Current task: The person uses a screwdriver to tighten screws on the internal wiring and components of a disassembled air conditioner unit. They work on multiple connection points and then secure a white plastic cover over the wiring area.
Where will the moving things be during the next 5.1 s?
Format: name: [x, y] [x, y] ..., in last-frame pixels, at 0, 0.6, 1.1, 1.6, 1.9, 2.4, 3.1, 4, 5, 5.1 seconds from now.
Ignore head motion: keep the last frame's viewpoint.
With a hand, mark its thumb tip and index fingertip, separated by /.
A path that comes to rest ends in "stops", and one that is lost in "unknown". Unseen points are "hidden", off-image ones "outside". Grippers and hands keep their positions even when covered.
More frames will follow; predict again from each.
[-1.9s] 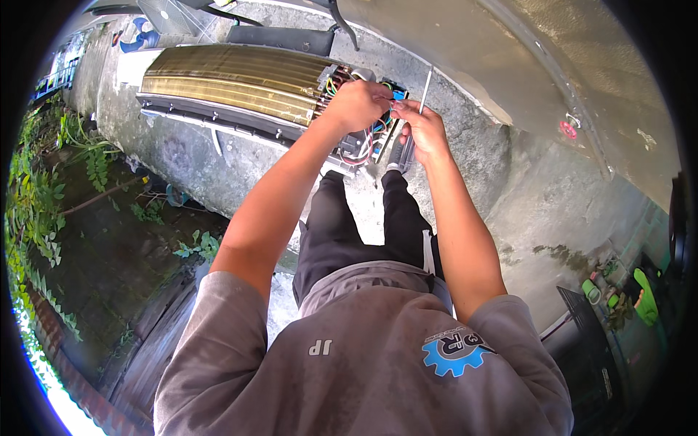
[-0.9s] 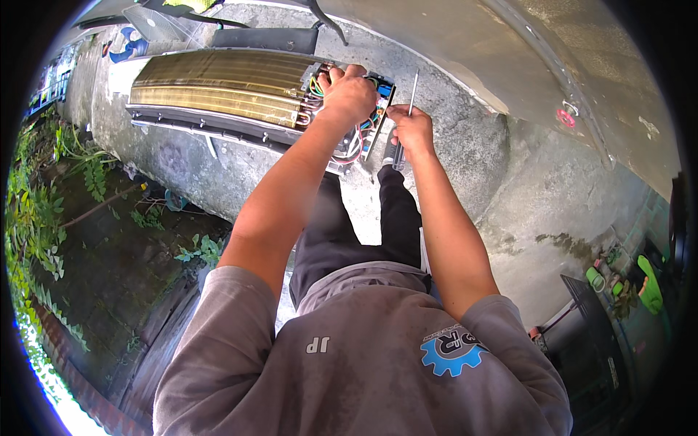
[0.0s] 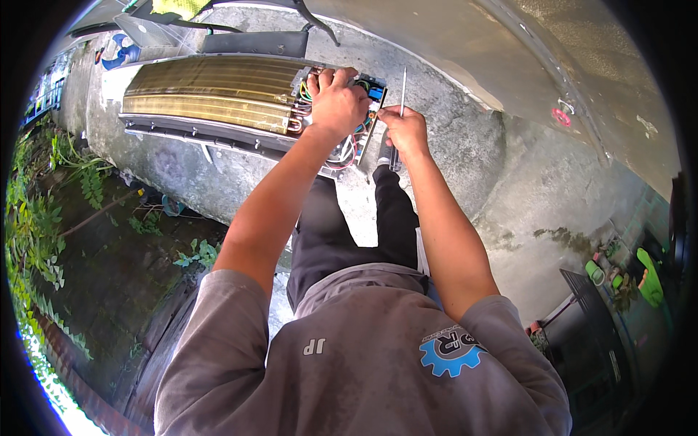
screwdriver with translucent dark handle: [400, 119] [398, 118] [431, 142] [382, 212] [385, 207] [394, 195] [367, 169] [370, 183] [363, 182] [362, 181]
small round silver motor: hidden hidden hidden [351, 147] [351, 147] [351, 147] [342, 157] [354, 177] [341, 171] [342, 171]
white cable with black connector: [339, 162] [339, 162] [339, 162] [339, 162] [339, 162] [339, 162] [339, 162] [336, 181] [302, 180] [302, 180]
left hand: [366, 100]/[361, 98] [364, 108]/[367, 105] [352, 118]/[354, 106] [329, 204]/[327, 198] [354, 162]/[344, 149] [328, 153]/[334, 151] [341, 172]/[322, 162] [331, 208]/[328, 196] [335, 183]/[323, 171] [340, 180]/[328, 168]
right hand: [378, 111]/[381, 114] [376, 110]/[378, 114] [416, 133]/[415, 131] [379, 191]/[376, 192] [379, 194]/[377, 193] [384, 186]/[381, 181] [345, 169]/[347, 158] [361, 175]/[352, 175] [347, 172]/[342, 172] [347, 171]/[343, 173]

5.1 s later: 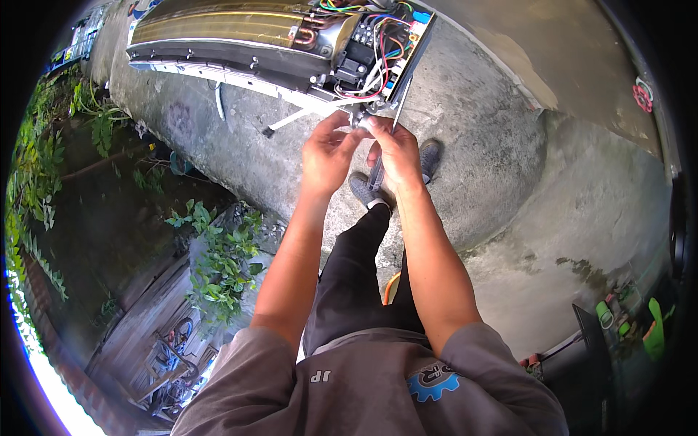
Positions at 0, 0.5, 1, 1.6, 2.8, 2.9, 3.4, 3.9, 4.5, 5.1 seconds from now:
screwdriver with translucent dark handle: [389, 137] [393, 135] [420, 148] outside outside outside outside outside [332, 87] [419, 179]
left hand: [359, 133]/[346, 118] [372, 136]/[351, 120] [367, 155]/[341, 131] [210, 46]/[214, 43] outside outside outside outside [247, 69]/[262, 65] [345, 161]/[348, 163]
right hand: [371, 119]/[365, 124] [373, 115]/[369, 124] [413, 121]/[401, 127] outside outside outside outside outside [382, 121]/[348, 72] [437, 207]/[436, 178]

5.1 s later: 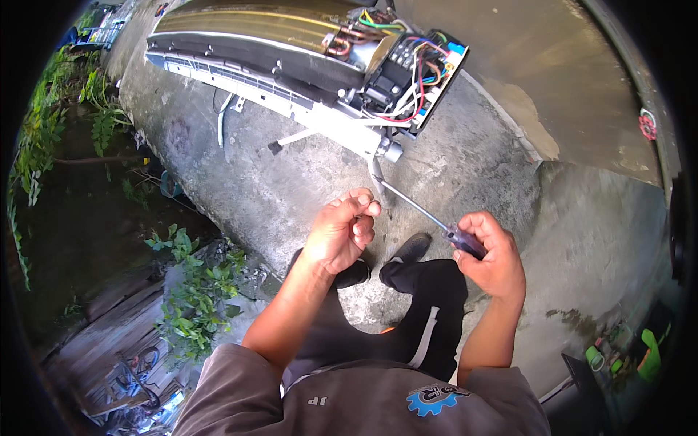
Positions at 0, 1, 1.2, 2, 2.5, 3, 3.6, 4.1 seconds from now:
screwdriver with translucent dark handle: [438, 223] [436, 200] [436, 190] [467, 171] stops
left hand: [359, 197]/[361, 199] [340, 177]/[352, 171] [350, 177]/[357, 171] [385, 148]/[404, 143] [387, 136]/[406, 130] [387, 136]/[406, 130] [389, 138]/[407, 132] [394, 139]/[408, 135]
right hand: [456, 254]/[457, 222] [463, 227]/[470, 210] [464, 218]/[470, 198] [496, 207]/[511, 191] [497, 206]/[512, 193] [492, 201]/[507, 188] [488, 205]/[504, 197] [488, 205]/[502, 201]

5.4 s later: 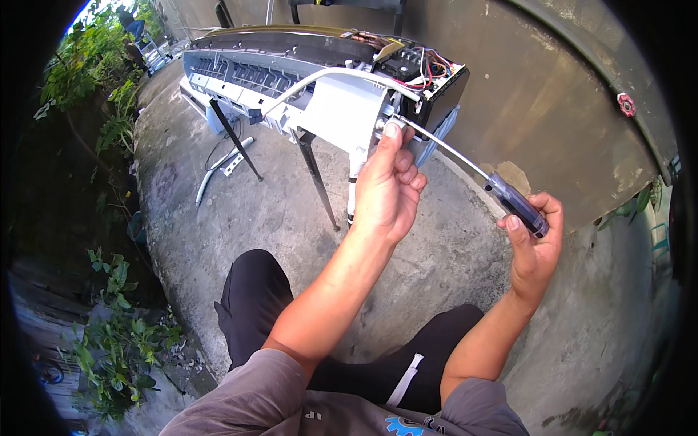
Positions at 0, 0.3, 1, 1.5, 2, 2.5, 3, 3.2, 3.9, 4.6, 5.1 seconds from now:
screwdriver with translucent dark handle: [481, 173] [479, 168] [478, 169] [476, 168] [476, 170] [474, 168] [491, 144] [486, 146] [482, 176] [496, 175] [433, 216]
left hand: [386, 126]/[411, 132] [403, 131]/[431, 141] [446, 130]/[459, 149] [455, 140]/[470, 150] [463, 145]/[464, 165] [463, 145]/[466, 157] [427, 121]/[438, 133] [444, 128]/[460, 133] [356, 136]/[378, 104] [357, 143]/[356, 116] [352, 215]/[363, 213]
right hand: [523, 208]/[527, 195] [531, 208]/[518, 201] [525, 218]/[524, 204] [521, 216]/[525, 203] [525, 212]/[523, 202] [532, 217]/[527, 204] [524, 213]/[524, 202] [521, 196]/[514, 190] [453, 193]/[454, 189] [482, 206]/[486, 186] [456, 243]/[452, 224]

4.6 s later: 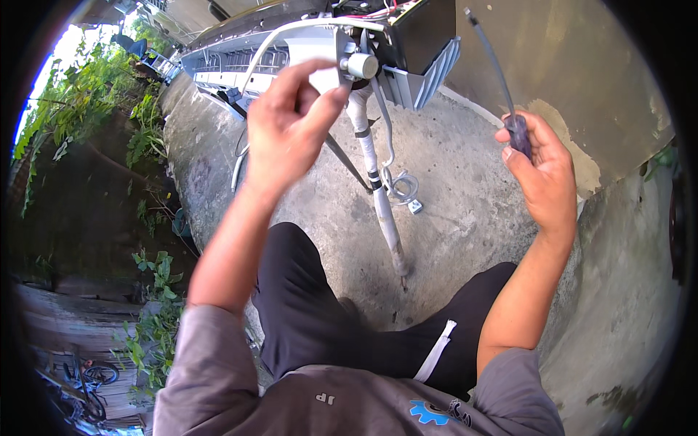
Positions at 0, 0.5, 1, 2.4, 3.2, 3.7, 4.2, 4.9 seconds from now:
screwdriver with translucent dark handle: [510, 107] [453, 167] [445, 171] [481, 148] [473, 129] [470, 128] [471, 130] [473, 119]
left hand: [334, 98]/[329, 71] [371, 177]/[384, 174] [365, 174]/[375, 169] [372, 111]/[392, 101] [376, 82]/[393, 77] [371, 83]/[392, 79] [426, 101]/[441, 95] [518, 149]/[506, 126]
right hand: [501, 147]/[502, 123] [482, 195]/[476, 173] [473, 195]/[465, 173] [527, 191]/[533, 155] [517, 178]/[528, 143] [514, 176]/[524, 141] [532, 175]/[543, 130] [538, 176]/[551, 151]

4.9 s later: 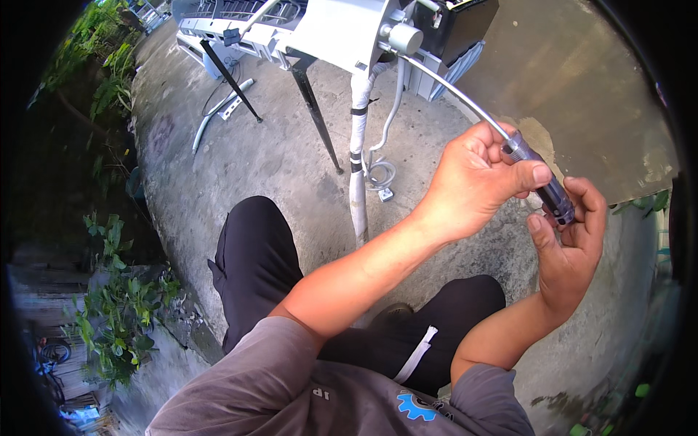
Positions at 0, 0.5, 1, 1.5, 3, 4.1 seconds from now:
screwdriver with translucent dark handle: [498, 130] [494, 135] [498, 137] [493, 144] [504, 131] [506, 117]
left hand: [540, 173]/[527, 145] [493, 155]/[489, 132] [405, 69]/[387, 39] [409, 68]/[398, 47] [416, 71]/[404, 54] [415, 69]/[401, 52]
right hand: [550, 203]/[563, 181] [519, 188]/[539, 171] [528, 183]/[517, 173] [500, 193]/[513, 181] [509, 163]/[524, 131] [516, 151]/[535, 132]

